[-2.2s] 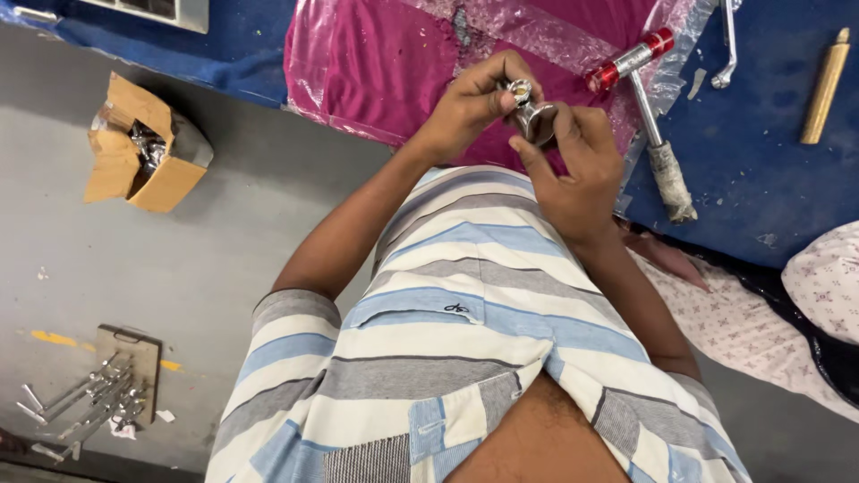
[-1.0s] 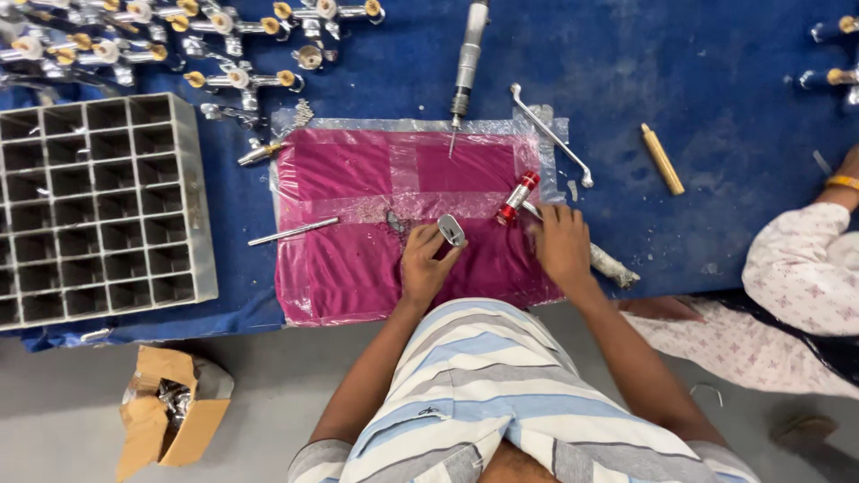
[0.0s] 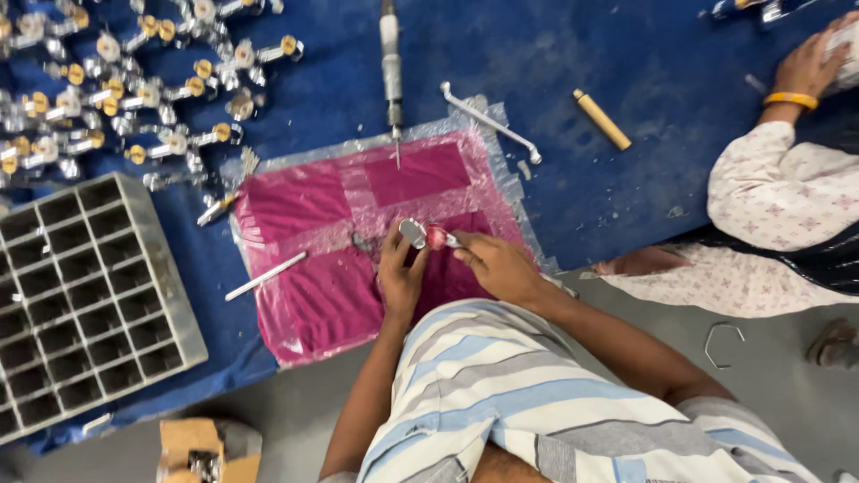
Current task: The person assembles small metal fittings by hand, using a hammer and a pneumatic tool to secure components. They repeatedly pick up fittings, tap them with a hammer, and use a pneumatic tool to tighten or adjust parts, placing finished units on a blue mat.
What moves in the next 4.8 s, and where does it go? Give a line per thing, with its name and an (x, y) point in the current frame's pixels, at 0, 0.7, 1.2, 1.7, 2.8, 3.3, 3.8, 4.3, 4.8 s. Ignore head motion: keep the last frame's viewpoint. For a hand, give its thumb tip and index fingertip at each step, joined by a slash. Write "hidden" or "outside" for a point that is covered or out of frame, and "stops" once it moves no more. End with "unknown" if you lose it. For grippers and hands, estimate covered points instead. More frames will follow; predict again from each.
red-headed mallet: (459, 244) (508, 203) (508, 203) (508, 203) (469, 219) (494, 197) (498, 196) (460, 226) (460, 226)
pneumatic screwdriver: (392, 72) (392, 72) (392, 72) (392, 72) (392, 72) (392, 72) (392, 72) (392, 72) (385, 101)
chrome valve with lever handle: (412, 235) (433, 235) (441, 245) (457, 250) (438, 217) (445, 220) (440, 220) (394, 198) (382, 199)
left hand: (427, 249)/(415, 230) (444, 257)/(421, 225) (443, 259)/(441, 235) (454, 274)/(461, 236) (451, 232)/(418, 197) (453, 231)/(421, 198) (459, 236)/(434, 204) (412, 208)/(391, 185) (386, 199)/(375, 182)
right hand: (459, 253)/(454, 234) (437, 249)/(442, 224) (439, 261)/(434, 250) (471, 249)/(465, 239) (471, 228)/(486, 231) (492, 226)/(505, 232) (502, 215)/(515, 213) (435, 218)/(402, 195) (385, 69)/(378, 78)

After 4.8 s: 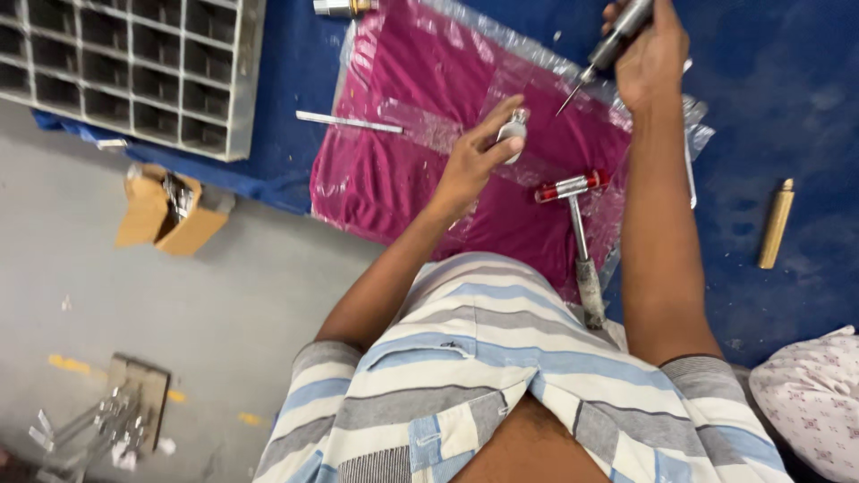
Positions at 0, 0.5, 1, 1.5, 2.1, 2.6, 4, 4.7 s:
pneumatic screwdriver: (628, 23) (666, 199) (557, 331) (537, 322) (500, 310) (503, 301) (534, 85) outside
chrome valve with lever handle: (511, 134) (473, 240) (495, 242) (516, 256) (483, 261) (482, 263) (410, 218) (558, 226)
left hand: (519, 142)/(519, 105) (462, 207)/(490, 218) (495, 212)/(504, 232) (517, 226)/(524, 245) (486, 230)/(492, 251) (486, 230)/(494, 251) (407, 227)/(405, 207) (547, 225)/(564, 216)
right hand: outside (702, 185)/(678, 157) (574, 311)/(576, 304) (538, 296)/(546, 289) (497, 290)/(507, 286) (496, 279)/(501, 279) (517, 75)/(529, 66) (577, 222)/(567, 210)

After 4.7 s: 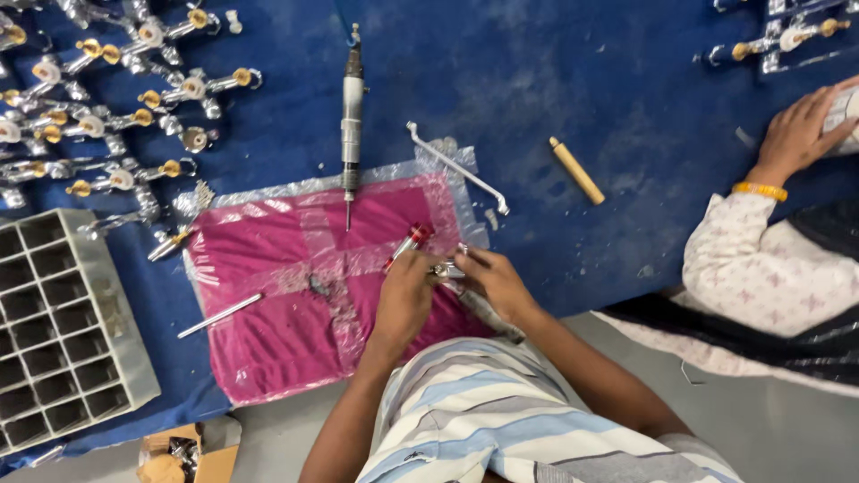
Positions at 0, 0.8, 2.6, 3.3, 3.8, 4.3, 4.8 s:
chrome valve body with brass stem: (169, 244) (169, 244) (274, 256) (290, 261) (314, 248) (314, 259) (347, 287)
chrome lever handle: hidden hidden hidden (272, 336) (392, 319) (435, 307) (423, 286)
left hand: (435, 276)/(440, 261) (420, 277)/(412, 263) unknown
right hand: (458, 258)/(449, 254) outside (281, 259)/(265, 247) (274, 316)/(264, 318) (397, 318)/(394, 309) (420, 316)/(420, 301) (426, 288)/(424, 268)

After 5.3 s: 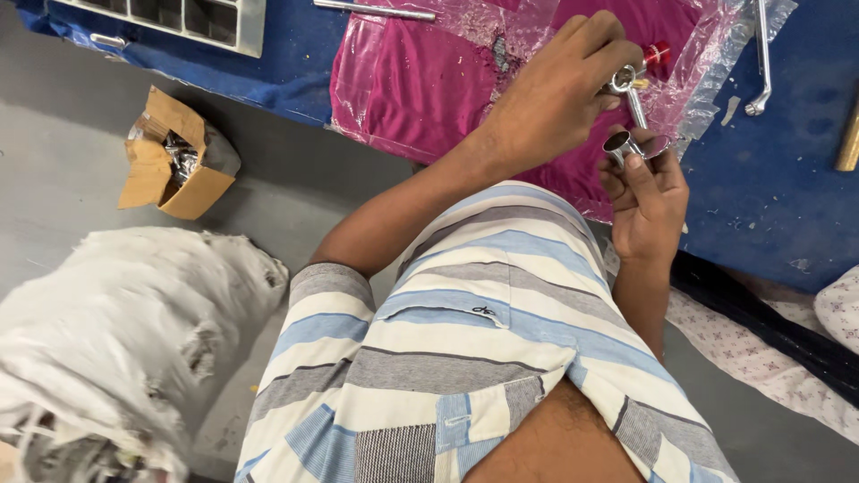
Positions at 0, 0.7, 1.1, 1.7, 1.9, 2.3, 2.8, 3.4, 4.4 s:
chrome valve body with brass stem: (621, 79) (569, 129) (574, 140) (585, 165) (581, 159) (590, 153) (555, 122) (564, 147) (420, 108)
chrome lever handle: (627, 148) (611, 148) (606, 152) (613, 178) (609, 171) (613, 159) (577, 145) (595, 167) (763, 132)
left hand: (616, 101)/(637, 60) (560, 143)/(575, 111) (558, 149)/(576, 119) (563, 169)/(589, 148) (565, 159)/(589, 141) (572, 155)/(595, 136) (553, 134)/(561, 119) (562, 160)/(565, 134) (434, 111)/(431, 95)
right hand: (634, 157)/(640, 133) (625, 157)/(619, 134) (617, 155)/(607, 136) (625, 180)/(613, 162) (622, 173)/(607, 157) (631, 159)/(611, 146) (555, 164)/(589, 130) (571, 181)/(592, 147) (705, 114)/(711, 94)

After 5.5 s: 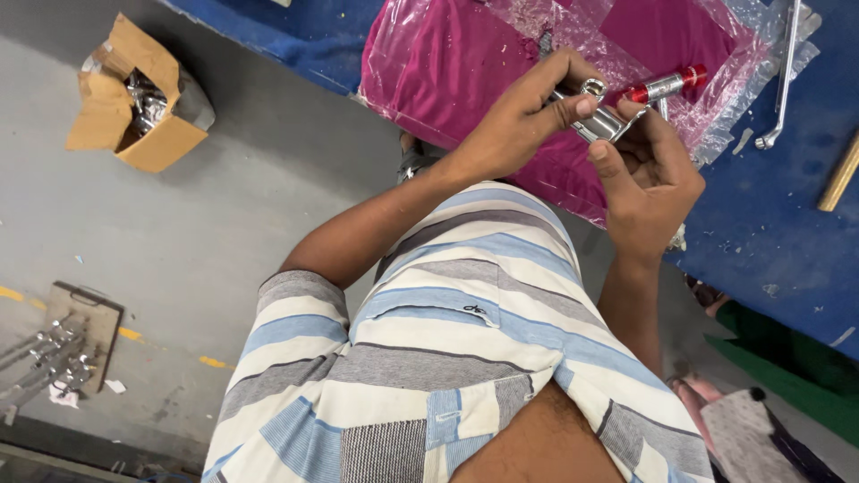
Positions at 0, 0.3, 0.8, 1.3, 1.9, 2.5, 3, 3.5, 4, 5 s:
pneumatic screwdriver: outside outside outside outside (745, 184) (668, 164) (666, 174) (689, 174) (671, 187) outside
chrome valve body with brass stem: (588, 93) (582, 87) (592, 35) (557, 38) (557, 158) (579, 167) (580, 174) (591, 163) (562, 133) (484, 51)
chrome lever handle: (608, 125) (595, 117) (588, 58) (554, 10) (551, 151) (582, 159) (583, 167) (595, 159) (589, 155) (522, 43)
left hand: (593, 104)/(595, 91) (581, 96)/(583, 91) (606, 73)/(610, 22) (578, 4)/(569, 26) (560, 115)/(576, 140) (586, 125)/(591, 151) (586, 135)/(595, 159) (595, 140)/(600, 162) (590, 133)/(593, 156) (503, 70)/(495, 41)
right hand: (595, 143)/(631, 102) (574, 134)/(610, 99) (600, 87)/(617, 49) outside (771, 195)/(757, 187) (684, 155)/(678, 165) (687, 165)/(677, 176) (699, 149)/(685, 164) (669, 149)/(664, 159) outside

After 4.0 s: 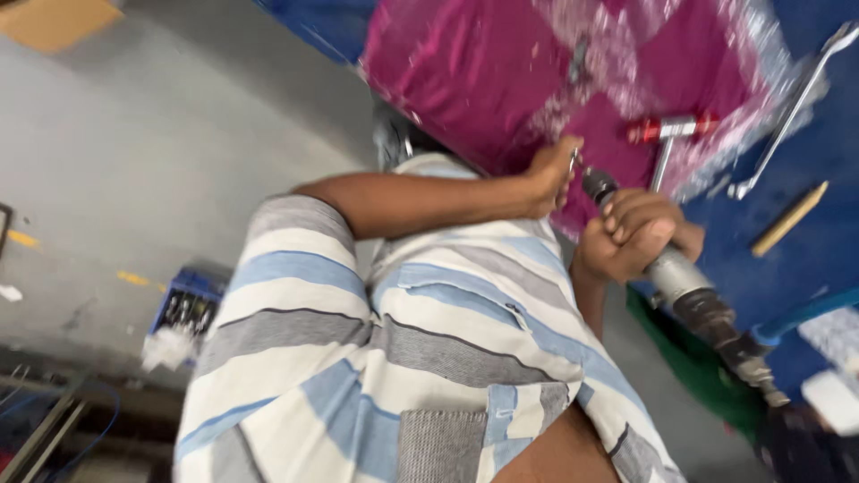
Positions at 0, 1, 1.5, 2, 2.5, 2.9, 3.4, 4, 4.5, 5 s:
pneumatic screwdriver: (655, 255) outside outside outside outside outside hidden hidden hidden hidden
chrome valve body with brass stem: (559, 144) (508, 53) (779, 55) outside hidden hidden hidden hidden hidden hidden
chrome lever handle: (573, 161) (550, 58) (633, 202) outside hidden hidden hidden hidden hidden hidden
left hand: (580, 139)/(576, 162) (523, 81)/(522, 45) (615, 206)/(652, 199) (680, 156)/(688, 135) (528, 166)/(521, 156) (418, 222)/(411, 220) (306, 249)/(313, 247) (110, 96)/(119, 95) outside outside
right hand: (666, 226)/(656, 226) outside (656, 179)/(636, 174) outside unknown

